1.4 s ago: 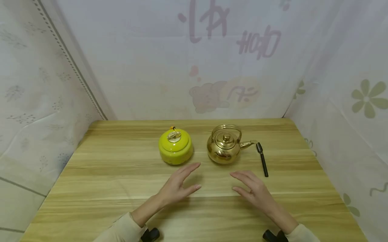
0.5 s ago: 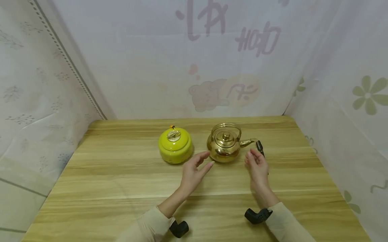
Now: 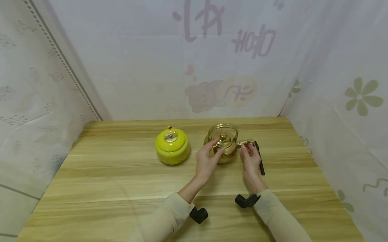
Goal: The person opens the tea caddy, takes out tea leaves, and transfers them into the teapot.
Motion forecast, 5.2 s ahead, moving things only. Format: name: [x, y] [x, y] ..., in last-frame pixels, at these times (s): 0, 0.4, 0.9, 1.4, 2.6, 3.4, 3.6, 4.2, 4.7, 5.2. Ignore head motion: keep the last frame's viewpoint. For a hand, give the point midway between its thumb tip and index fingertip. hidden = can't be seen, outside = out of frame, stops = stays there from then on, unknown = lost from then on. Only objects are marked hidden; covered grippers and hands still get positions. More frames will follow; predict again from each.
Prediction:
gold teapot lid: [223, 140] [223, 140] [224, 140] [225, 139] [226, 140] [221, 161] [218, 170] [218, 181] [217, 183] [217, 184]
left hand: [218, 144] [219, 139] [221, 137] [220, 136] [221, 134] [217, 159] [215, 168] [214, 181] [213, 184] [214, 184]

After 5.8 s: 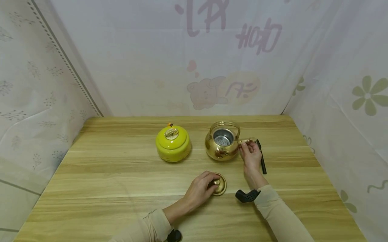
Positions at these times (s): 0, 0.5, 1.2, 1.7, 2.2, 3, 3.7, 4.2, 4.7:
left hand: [215, 184] [214, 182] [203, 180] [185, 172] [159, 149] [163, 133] [167, 132] stops
right hand: [240, 142] [240, 142] [243, 142] [250, 144] [206, 148] [177, 143] stops

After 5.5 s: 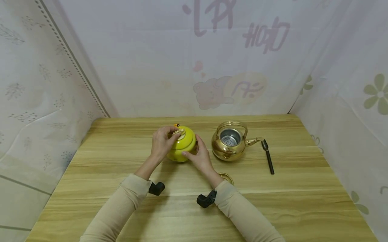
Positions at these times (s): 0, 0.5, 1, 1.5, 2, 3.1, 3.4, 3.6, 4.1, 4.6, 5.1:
yellow tea caddy lid with tassel: [182, 136] [182, 137] [183, 137] [183, 136] [182, 136] [173, 134] [158, 141] [151, 147] [142, 162] [140, 167] [140, 167]
left hand: [174, 132] [174, 132] [174, 132] [174, 132] [174, 132] [162, 128] [148, 136] [140, 143] [132, 158] [131, 164] [131, 159]

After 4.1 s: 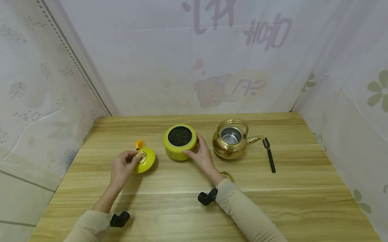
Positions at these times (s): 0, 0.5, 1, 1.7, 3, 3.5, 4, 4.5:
yellow tea caddy lid with tassel: [143, 160] [142, 165] [141, 166] [137, 166] stops
black tea spoon: [270, 155] [270, 155] [270, 155] [270, 155] [270, 154] [281, 150] [274, 127] [206, 136]
left hand: [133, 156] [132, 162] [132, 158] [158, 141] [165, 140] stops
right hand: [186, 142] [186, 142] [186, 141] [208, 149] [271, 169] [287, 160] [284, 136] [215, 134]

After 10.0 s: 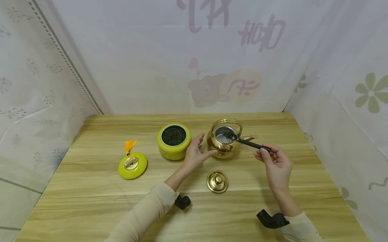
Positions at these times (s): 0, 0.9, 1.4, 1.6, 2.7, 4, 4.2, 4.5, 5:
black tea spoon: [247, 143] [244, 138] [242, 137] [241, 137] [235, 136] [188, 137] stops
left hand: [205, 142] [208, 140] [208, 141] [208, 140] [205, 145] [157, 139] stops
right hand: [258, 148] [254, 141] [250, 136] [249, 134] [242, 136] [185, 136] [183, 138] stops

